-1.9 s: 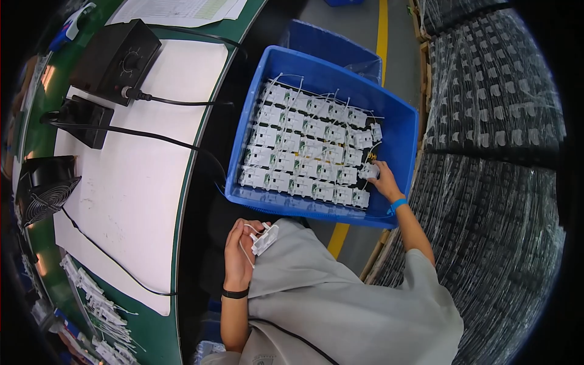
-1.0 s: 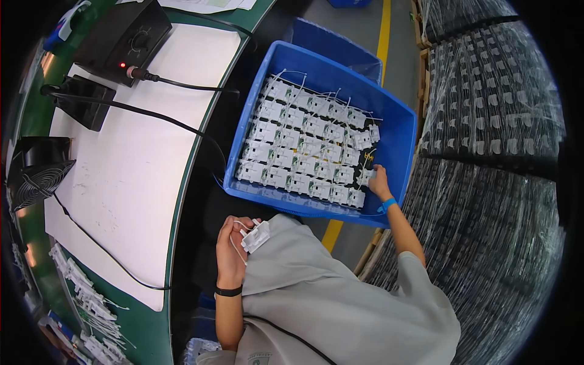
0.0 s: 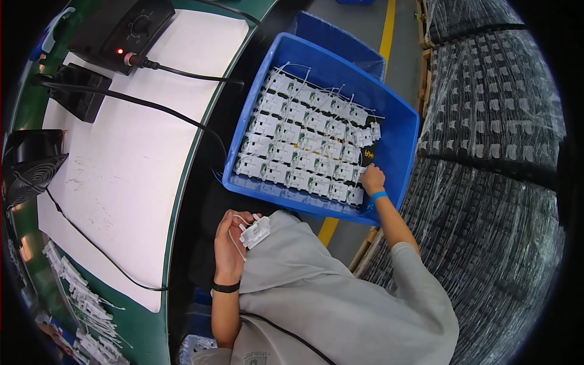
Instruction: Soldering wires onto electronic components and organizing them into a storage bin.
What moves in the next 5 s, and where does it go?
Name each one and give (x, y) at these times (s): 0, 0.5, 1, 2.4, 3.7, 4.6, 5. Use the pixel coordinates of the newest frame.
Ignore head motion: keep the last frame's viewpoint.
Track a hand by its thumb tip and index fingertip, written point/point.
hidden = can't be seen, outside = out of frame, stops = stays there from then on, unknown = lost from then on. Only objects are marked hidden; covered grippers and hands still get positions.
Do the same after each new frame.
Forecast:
white wired plastic module: (363, 137) (363, 137) (363, 139) (364, 157) stops
right hand: (363, 172)/(369, 168) (366, 169)/(370, 164) (365, 148)/(363, 129) (367, 161)/(372, 149) (320, 151)/(325, 134) (327, 154)/(332, 137) (334, 150)/(338, 139)

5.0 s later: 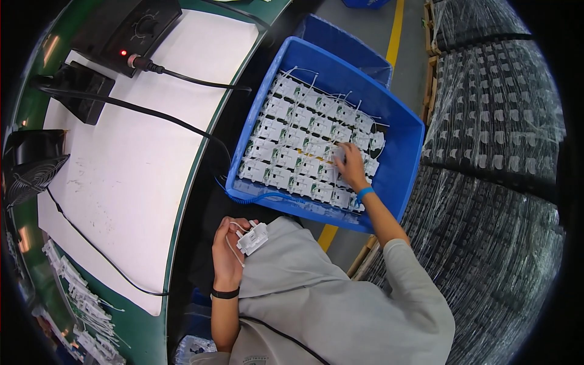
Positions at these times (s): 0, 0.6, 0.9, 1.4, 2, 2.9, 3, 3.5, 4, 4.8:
right hand: (339, 157)/(343, 145) (351, 163)/(354, 155) (367, 169)/(372, 153) (369, 172)/(375, 155) (375, 167)/(373, 153) (369, 173)/(370, 155) (372, 165)/(374, 153) (375, 151)/(374, 133) (371, 151)/(379, 147) (373, 146)/(377, 143)

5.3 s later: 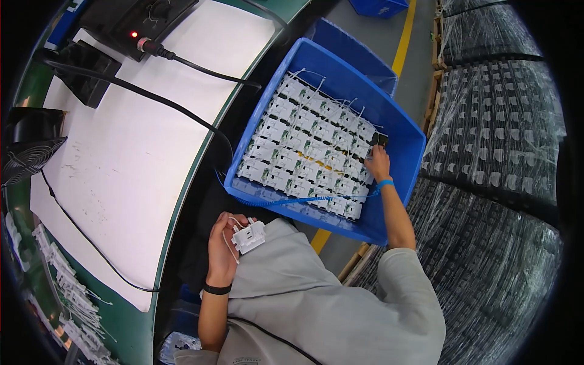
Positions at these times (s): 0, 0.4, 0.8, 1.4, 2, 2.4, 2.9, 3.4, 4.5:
white wired plastic module: (370, 153) (369, 150) (368, 150) (367, 150) (370, 151) (372, 152) (373, 148) (360, 142) (361, 147)
right hand: (367, 159)/(372, 152) (368, 150)/(371, 143) (368, 146)/(369, 143) (367, 146)/(368, 146) (366, 145)/(368, 145) (372, 141)/(372, 142) (373, 140)/(372, 139) (352, 142)/(365, 130) (358, 157)/(362, 135)

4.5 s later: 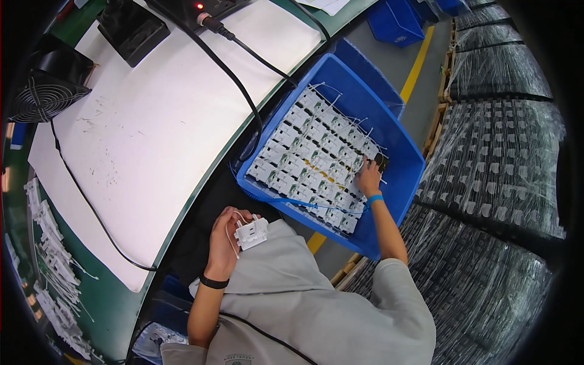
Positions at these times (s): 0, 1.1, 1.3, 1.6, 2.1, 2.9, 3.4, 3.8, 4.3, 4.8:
white wired plastic module: (362, 165) (369, 176) (370, 174) (369, 174) (371, 172) (371, 177) (372, 175) (370, 175) (367, 172) hidden
white wired plastic module: hidden (257, 235) (254, 235) (252, 235) (252, 235) (253, 234) (251, 234) (253, 234) (254, 234) (307, 221)
right hand: (358, 175)/(365, 154) (368, 175)/(376, 169) (367, 173)/(374, 168) (366, 176)/(375, 167) (362, 177)/(372, 163) (367, 183)/(375, 164) (372, 185)/(377, 165) (370, 180)/(373, 163) (364, 178)/(369, 162) (350, 204)/(332, 185)

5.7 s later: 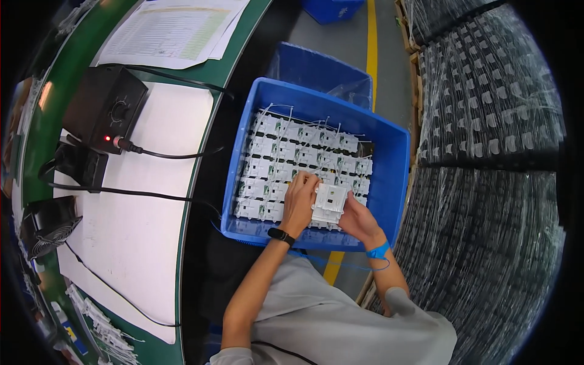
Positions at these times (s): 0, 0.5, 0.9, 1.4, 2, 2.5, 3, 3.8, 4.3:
white wired plastic module: (330, 201) (353, 182) (384, 144) (369, 149) stops
left hand: (318, 185)/(317, 182) (304, 178)/(295, 159) (296, 204)/(287, 192) (292, 207)/(283, 198) stops
right hand: (348, 189)/(324, 188) (369, 178)/(349, 169) (380, 146)/(384, 144) (368, 156)/(369, 143) (364, 155)/(365, 147) (369, 153)/(368, 148) (363, 155)/(369, 160) (366, 158)/(374, 159) (368, 158)/(374, 154)

